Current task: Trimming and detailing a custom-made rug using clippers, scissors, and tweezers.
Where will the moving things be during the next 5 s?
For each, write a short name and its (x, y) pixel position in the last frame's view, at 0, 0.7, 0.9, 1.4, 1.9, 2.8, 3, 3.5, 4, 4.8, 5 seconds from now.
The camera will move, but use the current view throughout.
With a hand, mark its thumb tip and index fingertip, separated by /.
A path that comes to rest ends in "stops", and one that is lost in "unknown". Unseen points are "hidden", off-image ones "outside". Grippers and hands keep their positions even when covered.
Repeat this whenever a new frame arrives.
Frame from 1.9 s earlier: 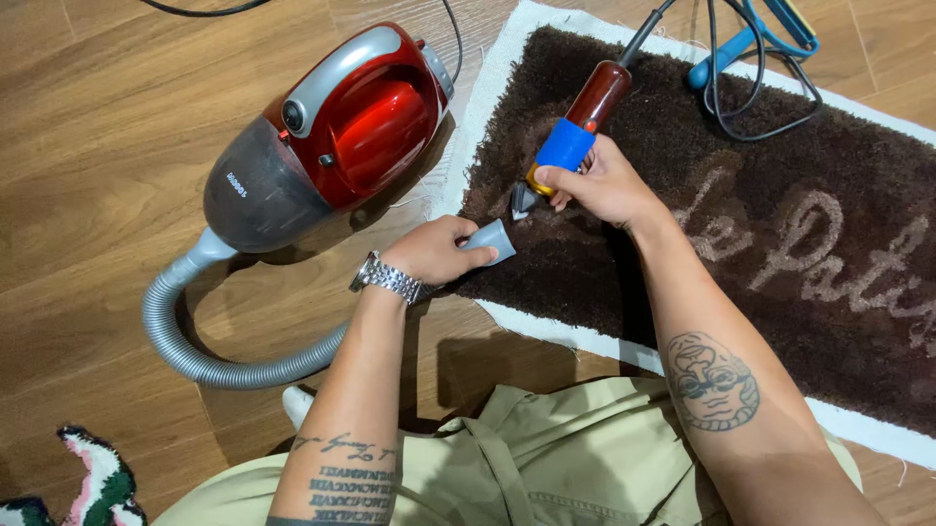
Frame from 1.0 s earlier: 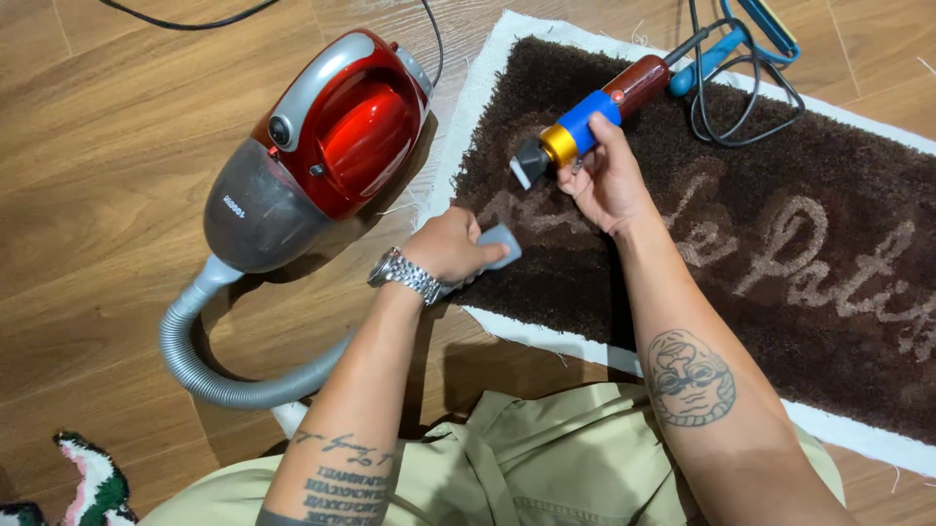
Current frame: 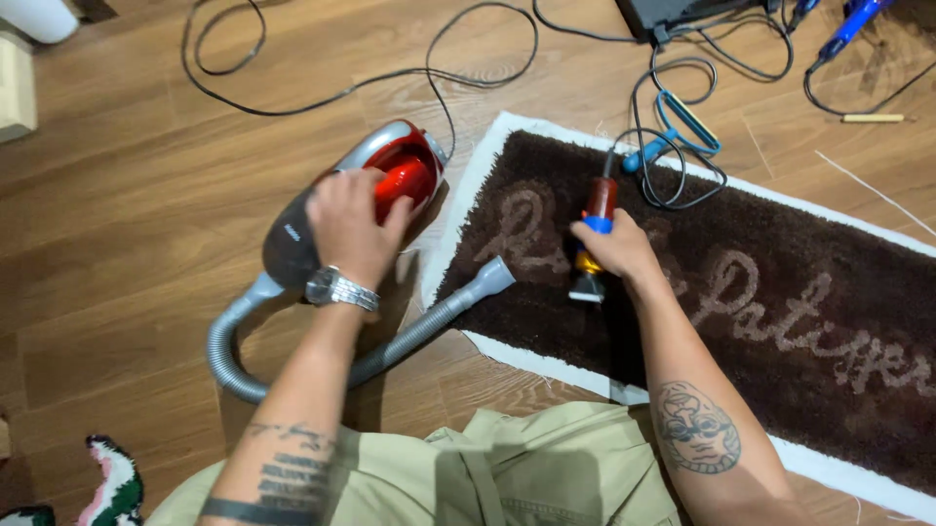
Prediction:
large black scissors: hidden hidden hidden hidden hidden hidden hidden hidden hidden (906, 329) outside
left hand: (405, 204)/(385, 175) (417, 209)/(395, 169) (557, 223)/(568, 202) (906, 155)/(878, 152) outside (879, 30)/(865, 39) (919, 106)/(901, 114) (880, 296)/(862, 288) (902, 315)/(846, 294) (896, 330)/(861, 311) outside/(915, 317)
right hand: (572, 229)/(597, 226) (705, 238)/(722, 242) (754, 243)/(760, 251) outside/(914, 161) outside outside outside outside outside outside outside

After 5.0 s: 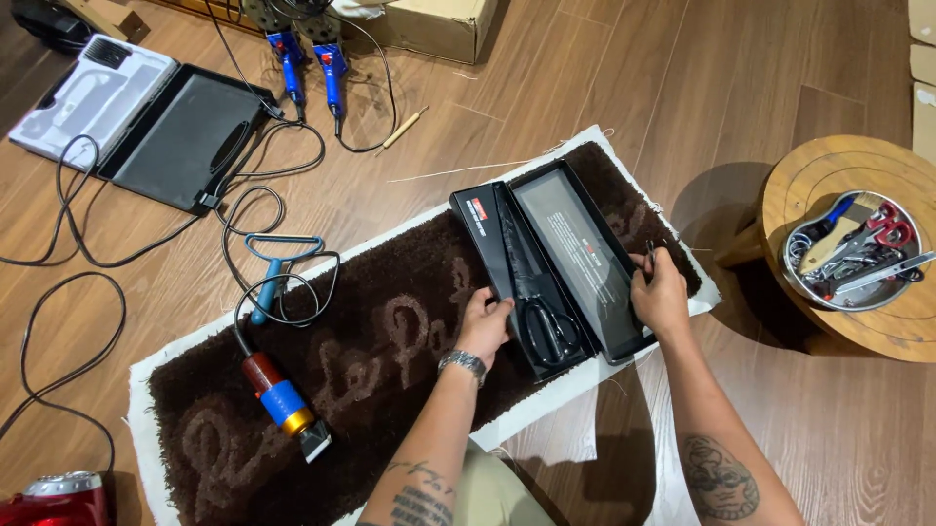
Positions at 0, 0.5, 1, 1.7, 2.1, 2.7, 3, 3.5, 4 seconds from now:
printed scissors box lid: (582, 260) (594, 249) (588, 233) stops
black scissors box tray: (521, 279) (568, 257) (567, 251) (568, 242) stops
large black scissors: (531, 289) (573, 271) (571, 264) (573, 247) (572, 247) (604, 238) (562, 301) (630, 334) (581, 309)
clear plastic blade sleeve: (513, 248) (562, 227) (561, 222) (561, 209) (561, 209) (580, 200) (512, 242) (499, 265) (569, 240)
metal tweezers: (651, 254) (631, 260) (625, 250) (506, 286) stops
left hand: (514, 300)/(506, 291) (553, 285)/(533, 273) (564, 312)/(541, 279) (540, 313)/(530, 306) (591, 343)/(567, 298) (595, 316)/(561, 289) (524, 250)/(545, 256) (506, 265)/(516, 256) (454, 310)/(447, 297)
right hand: (637, 271)/(648, 270) (603, 269)/(624, 273) (606, 257)/(624, 264) (584, 292)/(600, 268) (587, 297)/(601, 269) (624, 278)/(643, 261) (592, 351)/(608, 323) (639, 396)/(648, 372) (575, 349)/(582, 352)

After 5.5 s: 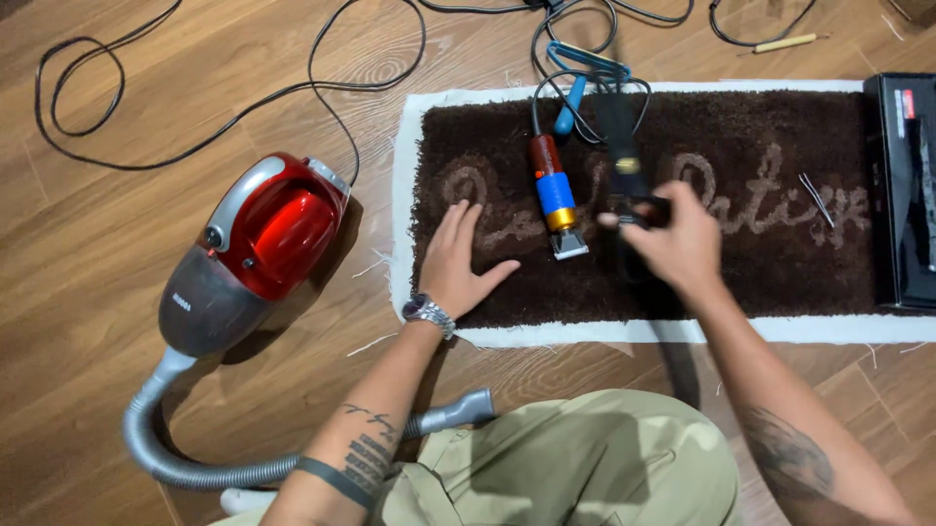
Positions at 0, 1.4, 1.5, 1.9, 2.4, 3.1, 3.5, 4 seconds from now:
large black scissors: (627, 172) (577, 306) (575, 307) (613, 267) (733, 336) (617, 342) (551, 314) (547, 319)
left hand: (515, 262)/(476, 205) (493, 283)/(451, 220) (492, 284)/(449, 222) (498, 281)/(456, 219) (532, 209)/(472, 129) (488, 252)/(458, 206) (465, 235)/(449, 204) (466, 244)/(446, 201)
right hand: (607, 220)/(652, 205) (601, 340)/(619, 365) (597, 338)/(615, 363) (633, 274)/(630, 325) (742, 367)/(729, 405) (618, 363)/(618, 392) (561, 342)/(572, 389) (572, 357)/(572, 393)

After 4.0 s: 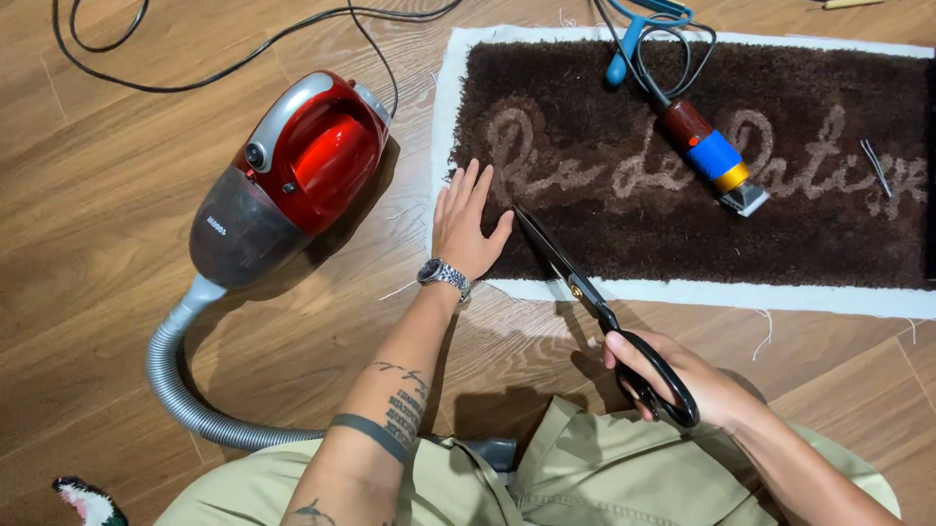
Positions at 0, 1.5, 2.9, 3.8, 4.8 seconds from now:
large black scissors: (591, 298) (582, 306) (574, 306) (571, 305) (566, 303)
right hand: (617, 339)/(608, 374) (600, 342)/(607, 373) (587, 342)/(607, 381) (578, 340)/(601, 380) (576, 338)/(593, 379)

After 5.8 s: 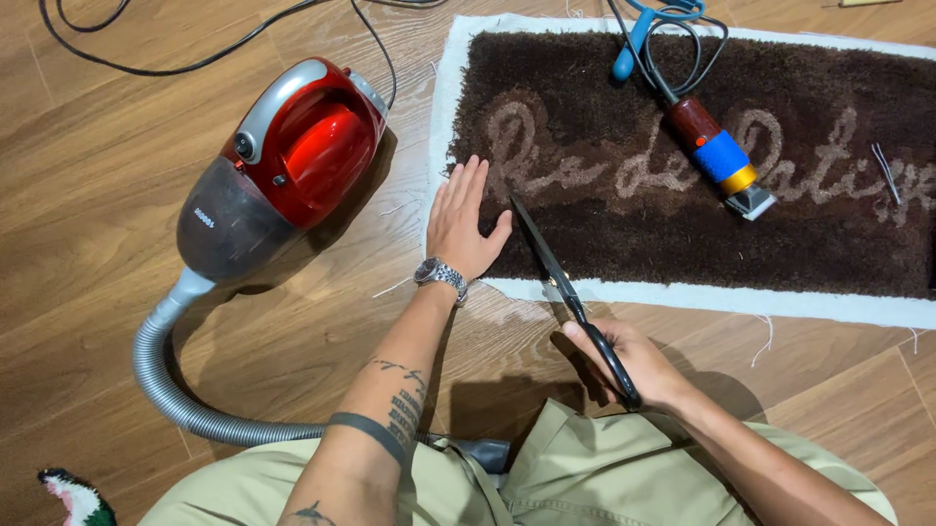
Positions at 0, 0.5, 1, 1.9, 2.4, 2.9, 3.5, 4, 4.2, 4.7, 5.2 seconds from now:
large black scissors: (567, 294) (590, 303) (580, 293) (588, 303) (587, 298) (592, 298) (584, 295) (582, 290) (588, 290) (582, 285) (581, 282)
right hand: (574, 330)/(590, 365) (605, 344)/(610, 388) (589, 326)/(603, 369) (602, 340)/(611, 387) (601, 336)/(612, 380) (604, 333)/(612, 375) (597, 330)/(602, 367) (594, 326)/(601, 361) (604, 323)/(605, 360) (595, 317)/(596, 357) (595, 314)/(594, 355)

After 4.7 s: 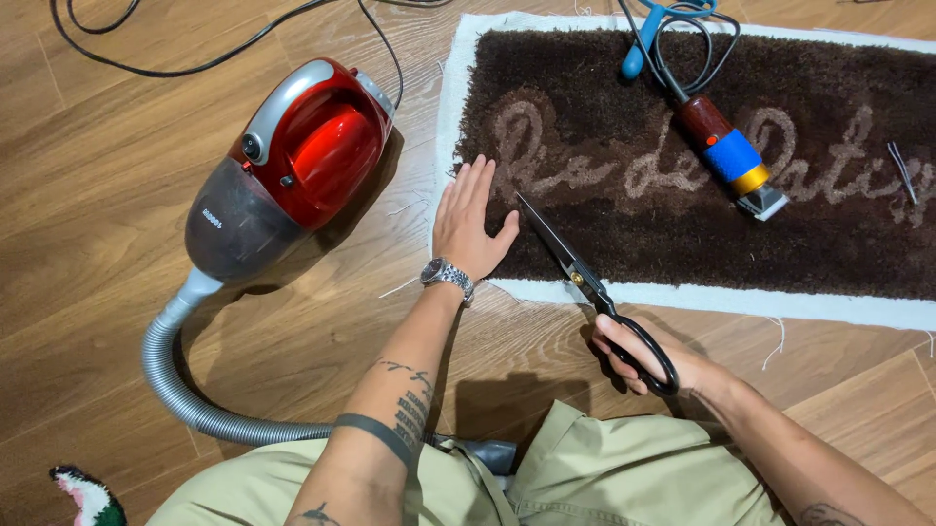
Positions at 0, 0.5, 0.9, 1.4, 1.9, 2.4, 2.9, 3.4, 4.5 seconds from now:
large black scissors: (589, 285) (588, 282) (587, 283) (610, 274) (619, 267) stops
left hand: (514, 214)/(491, 162) (515, 214)/(492, 162) (514, 214)/(491, 162) (513, 206)/(497, 161) (499, 208)/(490, 162) (554, 241)/(527, 190) (571, 244)/(533, 188) (547, 247)/(532, 198) (517, 223)/(468, 171)
right hand: (602, 317)/(604, 357) (602, 313)/(602, 355) (600, 317)/(602, 358) (626, 307)/(619, 350) (637, 305)/(625, 347) (642, 295)/(624, 339) (633, 301)/(622, 339) (626, 309)/(623, 333) (635, 302)/(614, 335)

